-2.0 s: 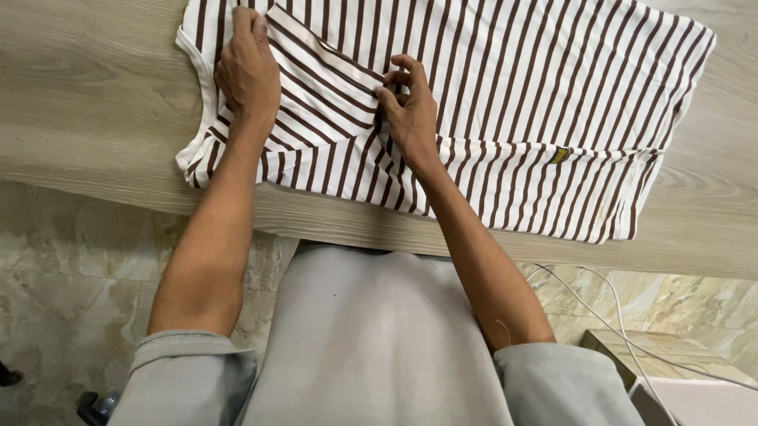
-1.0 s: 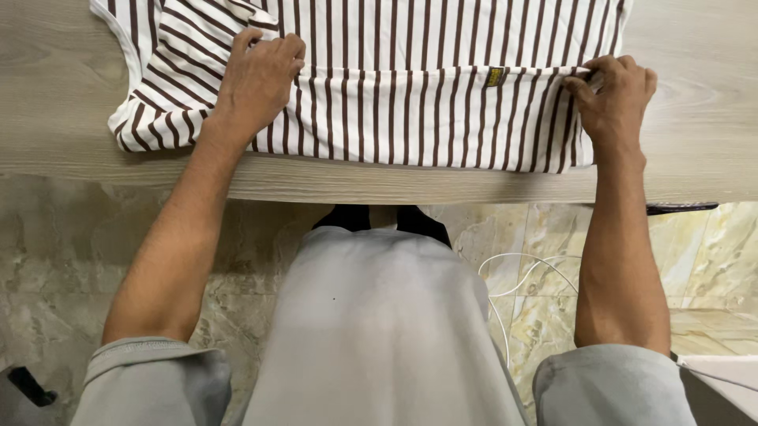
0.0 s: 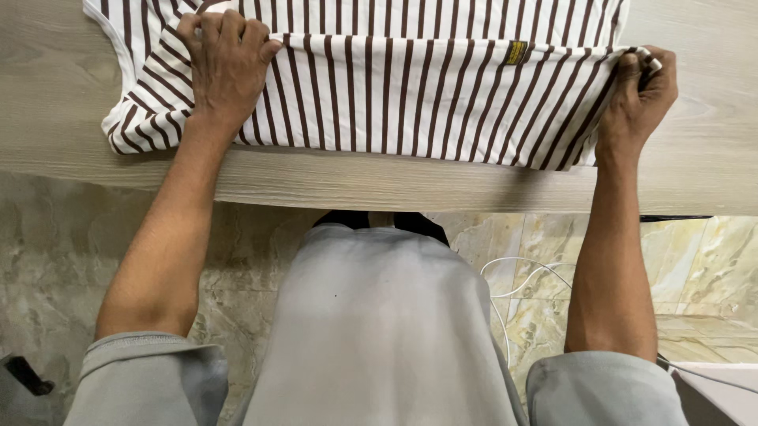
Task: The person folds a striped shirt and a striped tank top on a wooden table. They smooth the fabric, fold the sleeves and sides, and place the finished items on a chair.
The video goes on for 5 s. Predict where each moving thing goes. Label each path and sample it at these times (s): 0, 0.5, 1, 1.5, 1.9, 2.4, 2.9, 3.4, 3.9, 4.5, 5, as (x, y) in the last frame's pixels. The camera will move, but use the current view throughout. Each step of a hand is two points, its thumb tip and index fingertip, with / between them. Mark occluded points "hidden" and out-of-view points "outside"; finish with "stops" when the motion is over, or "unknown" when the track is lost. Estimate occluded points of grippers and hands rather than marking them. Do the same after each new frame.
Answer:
white shirt with brown stripes: (373, 53) (374, 69) (374, 69) (374, 69) (378, 44) (385, 45) (387, 73) (387, 73) (379, 80) (361, 89) (364, 76)
left hand: (279, 51)/(258, 48) (372, 108)/(372, 68) (359, 128)/(351, 82) (158, 120)/(153, 98) (187, 72)/(167, 66) (139, 51)/(142, 56) (148, 93)/(97, 72) (257, 150)/(240, 106) (139, 143)/(102, 132) (99, 138)/(97, 135) (181, 114)/(141, 86)
right hand: (627, 51)/(622, 61) (477, 91)/(503, 54) (508, 110)/(547, 74) (448, 82)/(458, 54) (256, 77)/(273, 35) (265, 15)/(266, 15) (339, 12)/outside (459, 108)/(502, 80) (547, 142)/(589, 140) (557, 169)/(568, 168) (536, 152)/(567, 142)

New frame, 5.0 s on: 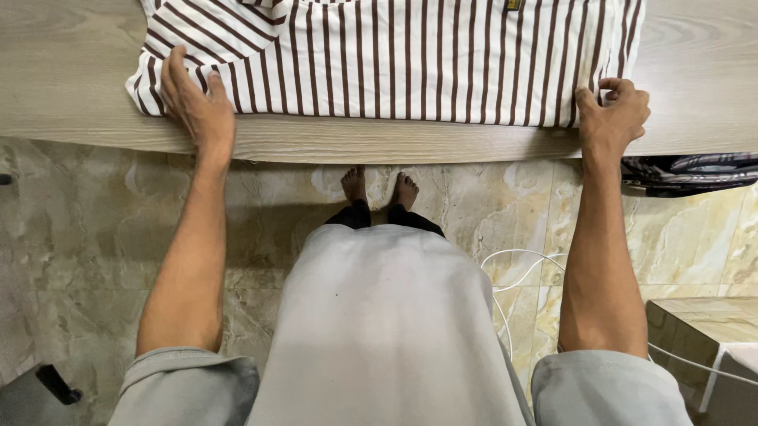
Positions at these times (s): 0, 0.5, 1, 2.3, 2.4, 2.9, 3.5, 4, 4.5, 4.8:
white shirt with brown stripes: (391, 41) (388, 24) (393, 30) (396, 29) (395, 33) (391, 35) (399, 44) (396, 49) (400, 51) (404, 56)
left hand: (215, 77)/(179, 46) (236, 72)/(209, 38) (416, 104)/(426, 73) (418, 93)/(432, 81) (418, 102)/(433, 88) (424, 119)/(435, 89) (378, 107)/(365, 113) (372, 115)/(364, 118) (368, 114)/(366, 110) (370, 132)/(369, 126)
right hand: (577, 95)/(610, 82) (579, 92)/(623, 73) (604, 90)/(605, 81) (620, 89)/(615, 84) (614, 95)/(610, 85) (631, 57)/(619, 87) (604, 43)/(608, 44) (629, 19)/(630, 17) (614, 74)/(637, 45) (621, 84)/(651, 50)

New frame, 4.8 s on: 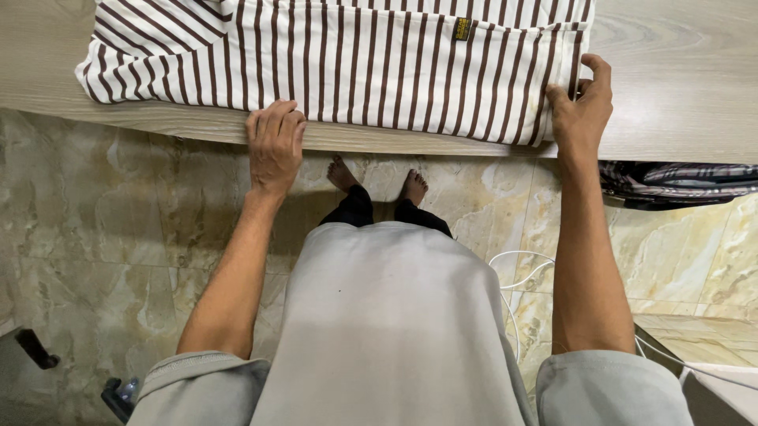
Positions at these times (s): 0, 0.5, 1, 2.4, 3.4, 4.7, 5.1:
white shirt with brown stripes: (343, 47) (347, 45) (347, 45) (350, 19) (342, 23) (340, 20) (349, 17)
left hand: (303, 123)/(300, 117) (371, 118)/(369, 76) (224, 101)/(186, 73) (208, 77)/(180, 31) outside/(156, 11) (166, 52)/(123, 1) (212, 80)/(187, 28)
right hand: (556, 90)/(587, 57) (427, 97)/(453, 56) (534, 100)/(571, 72) (233, 13)/outside (226, 53)/(204, 47) (253, 47)/(260, 12) (225, 81)/(238, 28)

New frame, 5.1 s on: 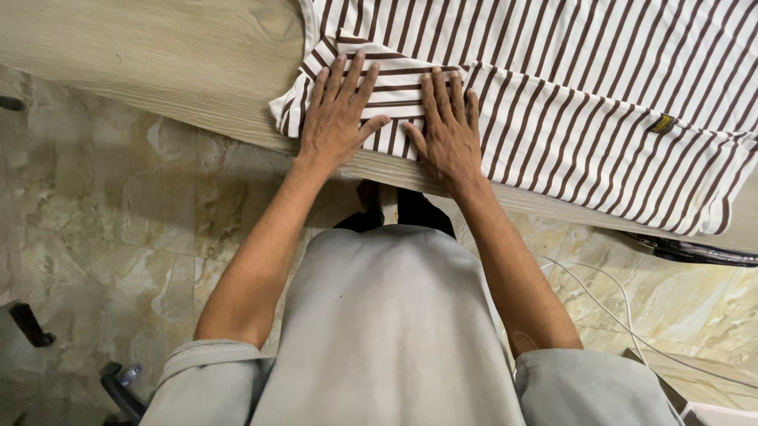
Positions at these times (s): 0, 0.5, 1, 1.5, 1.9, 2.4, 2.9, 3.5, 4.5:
white shirt with brown stripes: (521, 83) (521, 83) (521, 83) (529, 80) (524, 83) (546, 73) (512, 111) (510, 112) (510, 104)
left hand: (389, 121)/(375, 66) (350, 69)/(338, 36) outside outside outside outside (310, 2)/(308, 2) (305, 40)/(306, 36) (353, 92)/(361, 79)
right hand: (403, 124)/(429, 76) (503, 117)/(529, 90) (687, 80)/(705, 63) (753, 52)/outside outside outside (752, 147)/outside (724, 176)/(728, 162) (470, 7)/outside

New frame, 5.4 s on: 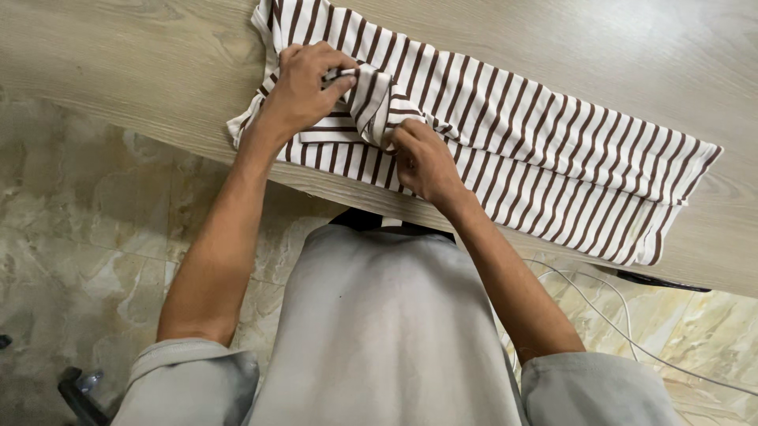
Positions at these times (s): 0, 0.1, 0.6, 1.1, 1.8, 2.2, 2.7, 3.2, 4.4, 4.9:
white shirt with brown stripes: (474, 140) (478, 142) (470, 142) (478, 138) (470, 140) (470, 140) (470, 140) (470, 142) (452, 141) (445, 138)
left hand: (348, 86)/(351, 65) (333, 96)/(336, 84) (306, 114)/(317, 106) (308, 51)/(307, 61) (368, 97)/(356, 55) (359, 86)/(348, 48) (450, 114)/(470, 85) (510, 159)/(532, 135) (549, 202)/(572, 181) (587, 181)/(581, 140)
right hand: (409, 156)/(391, 146) (415, 147)/(398, 129) (412, 120)/(407, 118) (420, 77)/(418, 83) (384, 127)/(396, 80) (458, 135)/(481, 93) (646, 182)/(677, 174) (656, 177)/(649, 179) (603, 174)/(625, 160) (623, 182)/(588, 161)

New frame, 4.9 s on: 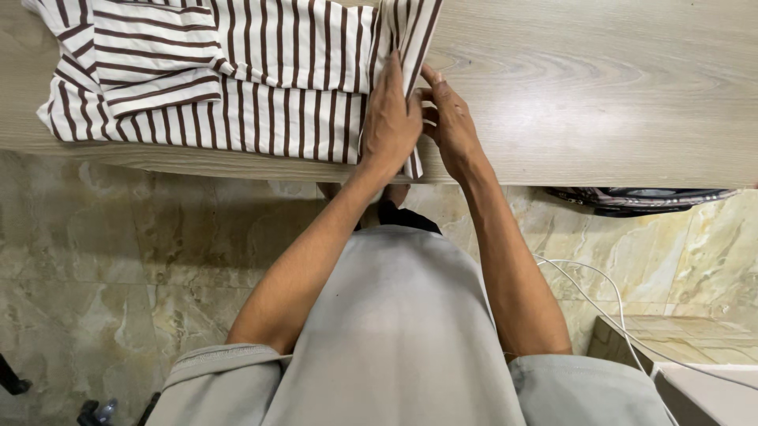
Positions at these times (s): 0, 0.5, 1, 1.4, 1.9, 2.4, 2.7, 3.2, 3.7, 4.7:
white shirt with brown stripes: (249, 77) (338, 75) (353, 73) (340, 70) (342, 68) (342, 68) (340, 62) (299, 62) (349, 49) (360, 46)
left hand: (420, 90)/(395, 47) (485, 87)/(495, 66) (272, 25)/(285, 3) (250, 34)/(246, 9) (330, 65)/(315, 13) (327, 77)/(309, 22) (304, 70)/(286, 24) (348, 94)/(321, 49) (374, 76)/(377, 45) (303, 28)/outside
right hand: (444, 80)/(422, 71) (527, 96)/(506, 76) (513, 70)/(498, 52) (455, 68)/(461, 51) (363, 50)/(385, 8) (387, 60)/(411, 22) (439, 50)/(469, 44) (384, 87)/(392, 85) (405, 140)/(417, 141) outside

